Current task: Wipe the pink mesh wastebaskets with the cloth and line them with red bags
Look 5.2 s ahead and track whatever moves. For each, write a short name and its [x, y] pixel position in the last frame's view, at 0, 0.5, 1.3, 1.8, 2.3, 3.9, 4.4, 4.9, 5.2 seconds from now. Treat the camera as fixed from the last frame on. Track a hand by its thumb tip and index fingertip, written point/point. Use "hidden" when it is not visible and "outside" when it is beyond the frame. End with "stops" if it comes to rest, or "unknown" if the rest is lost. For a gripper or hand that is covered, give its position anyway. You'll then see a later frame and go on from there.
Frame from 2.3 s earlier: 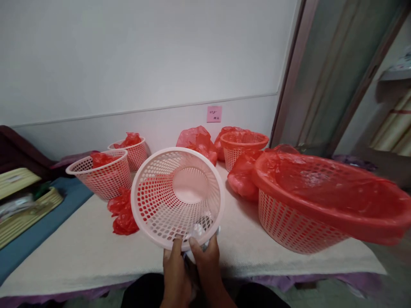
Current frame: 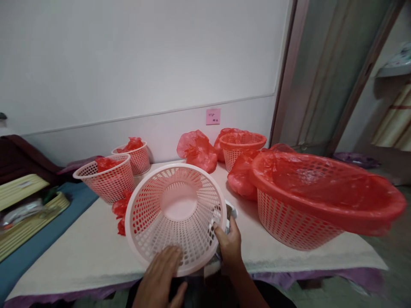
pink mesh wastebasket: [176, 217] [165, 215] [174, 220] [166, 217] [164, 218] hidden [175, 213] [169, 210] [169, 208]
white and brown striped cloth: [222, 224] [219, 222] [216, 219] [208, 217] [198, 226] [188, 221] [215, 218] [211, 226] [196, 222]
left hand: [174, 274]/[178, 252] [180, 258]/[190, 239] [158, 215]/[156, 214] [160, 248]/[162, 238] [167, 238]/[167, 229] unknown

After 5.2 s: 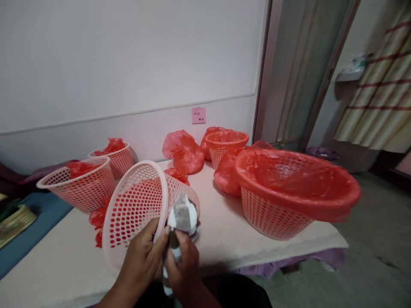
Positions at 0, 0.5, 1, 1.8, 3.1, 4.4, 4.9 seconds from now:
pink mesh wastebasket: [149, 216] [146, 220] [149, 216] [152, 212] [155, 221] [157, 206] [159, 211]
white and brown striped cloth: [180, 227] [183, 231] [186, 236] [197, 235] [193, 227] [198, 231] [189, 224]
left hand: [170, 231]/[173, 221] [178, 216]/[178, 220] unknown

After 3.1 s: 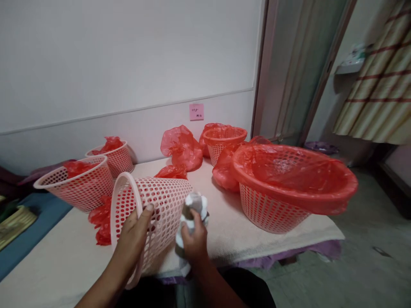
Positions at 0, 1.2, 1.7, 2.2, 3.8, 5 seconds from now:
pink mesh wastebasket: [152, 218] [155, 203] [156, 208] [154, 219] [158, 208] [151, 210]
white and brown striped cloth: [191, 222] [196, 226] [187, 220] [195, 229] [195, 214] [179, 225]
left hand: [154, 204]/[157, 209] [153, 250]/[164, 239] [159, 215]/[158, 211] [159, 209]/[157, 213] [161, 209]/[160, 210] [165, 195]/[173, 197]
right hand: [186, 226]/[188, 211] [190, 224]/[194, 209] [181, 232]/[181, 215] [198, 213]/[200, 203] [189, 222]/[192, 206] [165, 258]/[171, 228]

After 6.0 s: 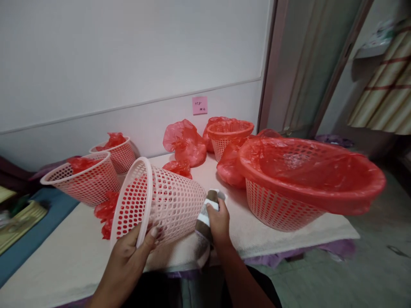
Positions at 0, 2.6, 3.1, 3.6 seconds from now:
white and brown striped cloth: [206, 221] [178, 223] [182, 228] [185, 230]
left hand: [159, 230]/[161, 221] [160, 210]/[160, 213] [170, 194]/[175, 201] [180, 194]/[185, 202]
right hand: [209, 203]/[210, 197] [171, 258]/[161, 238] [174, 243]/[172, 227] [173, 243]/[178, 219]

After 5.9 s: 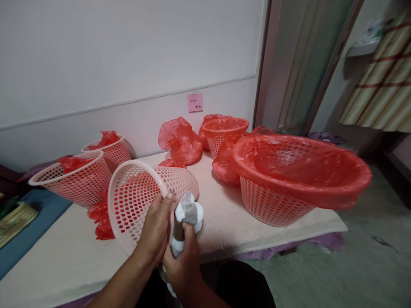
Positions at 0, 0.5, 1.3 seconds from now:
pink mesh wastebasket: [150, 204] [157, 201] [162, 199]
white and brown striped cloth: [184, 224] [202, 218] [186, 211]
left hand: [174, 192]/[176, 199] [156, 249]/[168, 234] [144, 203]/[144, 204]
right hand: [171, 241]/[178, 219] [196, 212]/[200, 202] [175, 239]/[171, 224]

